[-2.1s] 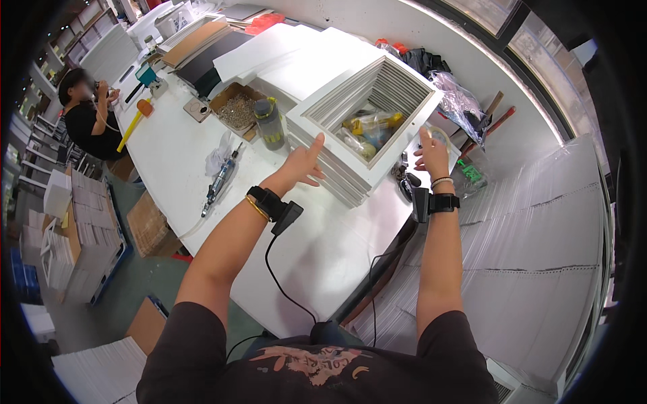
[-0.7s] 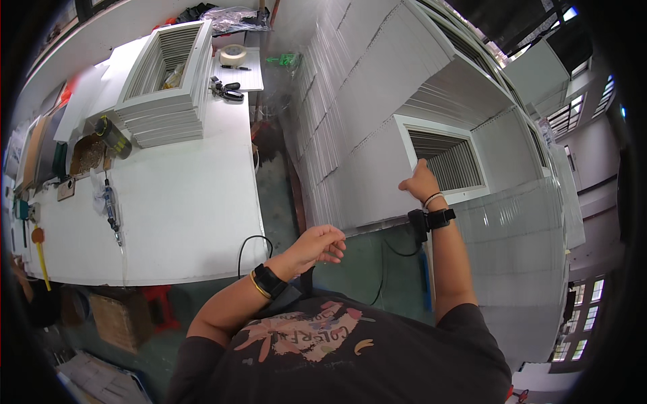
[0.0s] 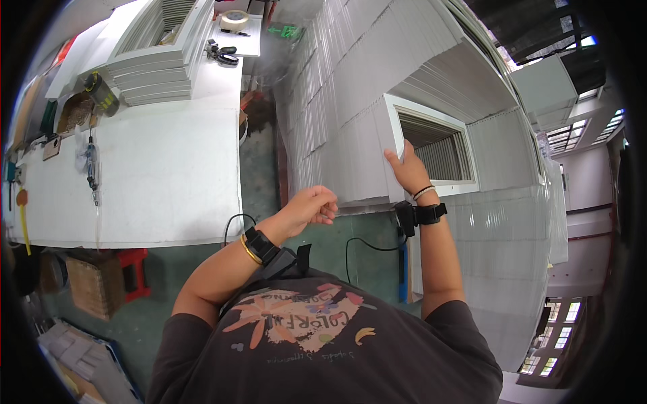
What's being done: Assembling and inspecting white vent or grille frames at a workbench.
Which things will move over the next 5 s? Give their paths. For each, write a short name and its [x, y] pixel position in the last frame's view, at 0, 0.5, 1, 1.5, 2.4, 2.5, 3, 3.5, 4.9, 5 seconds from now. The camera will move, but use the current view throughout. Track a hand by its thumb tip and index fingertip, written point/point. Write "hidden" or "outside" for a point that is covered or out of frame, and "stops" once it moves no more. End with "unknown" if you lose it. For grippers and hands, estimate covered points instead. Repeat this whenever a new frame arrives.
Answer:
bundle of white frames: [431, 146] [428, 148] [430, 162] [447, 131] [161, 28] [155, 23] [152, 20] [158, 19] stops
left hand: [333, 196]/[333, 201] [396, 154]/[383, 159] [405, 178]/[388, 165] [351, 197]/[343, 145] [139, 64]/[139, 69] [135, 51]/[138, 54] [140, 37]/[143, 44] [138, 72]/[142, 82] [281, 162]/[276, 172] [283, 163]/[278, 172]
right hand: [387, 151]/[402, 142] [443, 187]/[428, 193] [441, 205]/[435, 195] [451, 209]/[451, 180] [204, 11]/[202, 15] [194, 6]/[193, 10] [189, 5]/[191, 13] [194, 65]/[197, 50] [346, 122]/[345, 99] [346, 121]/[344, 100]

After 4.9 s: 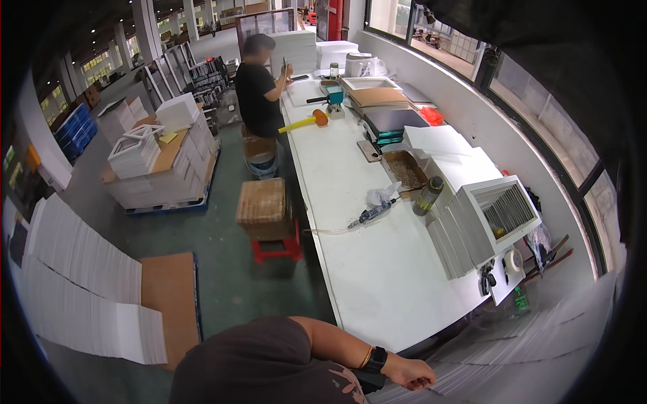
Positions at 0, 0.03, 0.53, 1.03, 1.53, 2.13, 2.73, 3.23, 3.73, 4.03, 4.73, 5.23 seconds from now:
bundle of white frames: hidden hidden outside outside outside outside hidden [539, 312] [513, 223] [511, 207] stops
left hand: [434, 381]/[427, 381] [434, 382]/[426, 382] [420, 372]/[416, 374] [422, 400]/[419, 402] outside outside outside [466, 318]/[478, 297] [488, 223]/[484, 226] [493, 204]/[488, 210] [469, 217]/[462, 225] [390, 322]/[387, 326]
right hand: [468, 402]/[486, 391] [468, 402]/[485, 390] outside outside outside outside unknown

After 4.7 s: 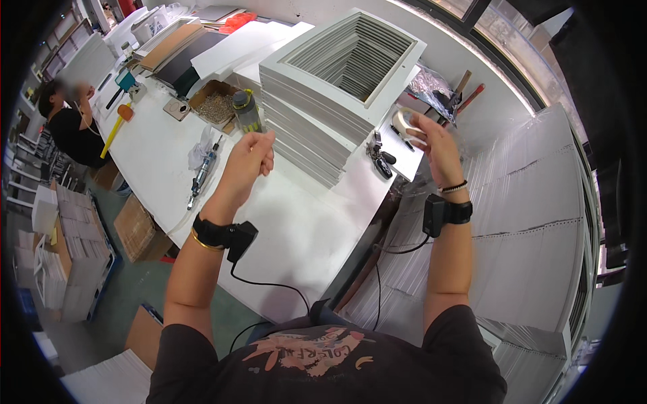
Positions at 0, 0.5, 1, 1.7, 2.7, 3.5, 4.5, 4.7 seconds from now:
left hand: [269, 134]/[270, 146] [265, 301]/[268, 304] [220, 343]/[226, 345] [170, 317]/[169, 311] [112, 199]/[111, 198] [130, 168]/[125, 163] [132, 159]/[128, 160] [135, 157]/[131, 159]
right hand: [422, 121]/[411, 119] [333, 300]/[335, 292] [295, 316]/[312, 295] [293, 312]/[308, 304] [296, 313]/[321, 312] [233, 293]/[249, 288] [209, 252]/[212, 253] [212, 261]/[209, 263]

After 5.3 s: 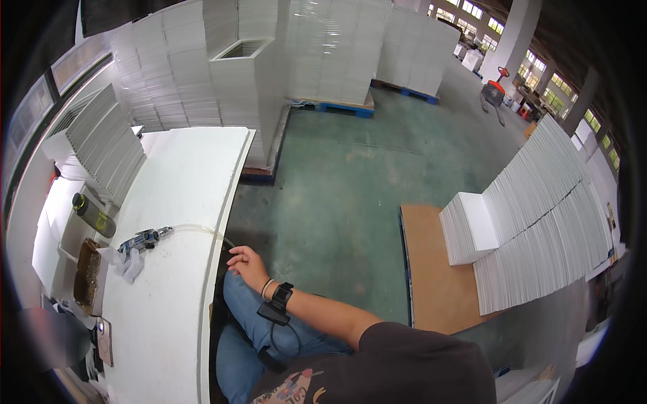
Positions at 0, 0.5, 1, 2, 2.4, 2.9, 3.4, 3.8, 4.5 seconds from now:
blue pneumatic screwdriver: [144, 239] [136, 241] [134, 249] stops
crumpled white cloth: [123, 263] [123, 263] [128, 262] outside [171, 311] outside [189, 283] outside [161, 272]
right hand: [233, 262]/[229, 249] [159, 248]/[147, 229] [143, 265]/[126, 256] outside [186, 313]/[170, 309] outside [190, 290]/[179, 279] outside [165, 283]/[159, 270]

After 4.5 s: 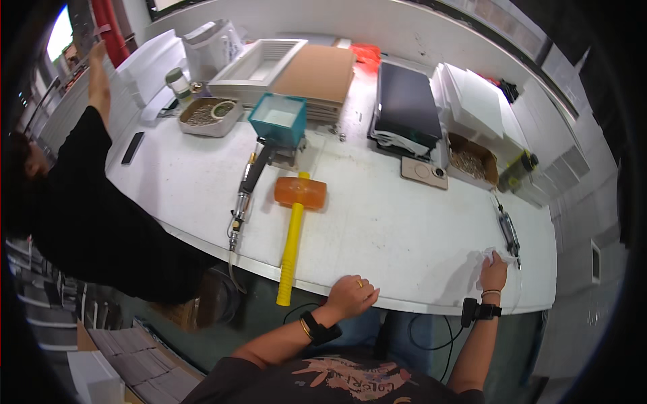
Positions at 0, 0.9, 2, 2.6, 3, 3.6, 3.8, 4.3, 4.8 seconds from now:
crumpled white cloth: [494, 259] [424, 231] [508, 255] [487, 258] [497, 265] [513, 307] [507, 249] [460, 239] [460, 239]
left hand: [377, 289]/[366, 295] [379, 290]/[368, 293] [364, 286]/[354, 293] [362, 286]/[352, 293] [366, 284]/[355, 291] [365, 285]/[354, 292] [364, 286]/[354, 292] [362, 286]/[351, 293] [400, 284]/[391, 291]
right hand: [484, 259]/[491, 252] [412, 244]/[416, 229] [498, 265]/[502, 255] [477, 269]/[484, 258] [483, 276]/[492, 263] [504, 304]/[509, 299] [498, 262]/[505, 249] [484, 234]/[493, 218] [499, 238]/[502, 229]

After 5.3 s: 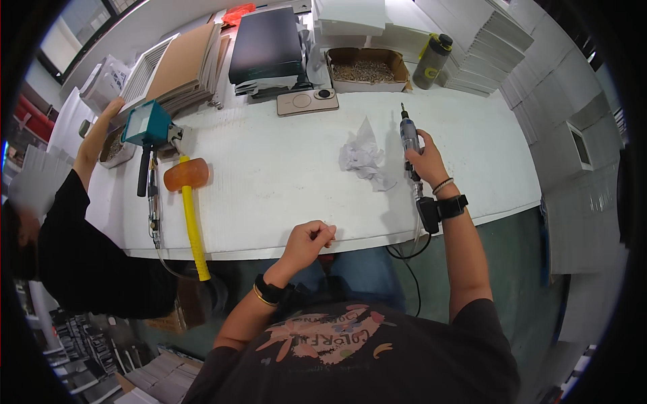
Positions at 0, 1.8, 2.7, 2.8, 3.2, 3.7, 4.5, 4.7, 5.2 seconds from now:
blue pneumatic screwdriver: [409, 141] [266, 220] [266, 226] [262, 226] [263, 225] [261, 226] [253, 230] stops
crumpled white cloth: [365, 158] [378, 109] [478, 145] [403, 141] [530, 208] [540, 206] [473, 127] [497, 132] [444, 108]
left hand: [332, 230]/[330, 241] [248, 208]/[255, 203] [239, 206]/[249, 203] [237, 206]/[248, 203] [239, 201]/[250, 199] [235, 199]/[247, 199] [228, 203]/[238, 202] stops
right hand: [406, 154]/[416, 131] [395, 120]/[387, 108] [474, 161]/[473, 145] [417, 167]/[407, 147] [524, 206]/[528, 199] [533, 205]/[536, 198] [483, 145]/[478, 134] [500, 149]/[495, 139] [453, 119]/[444, 109]

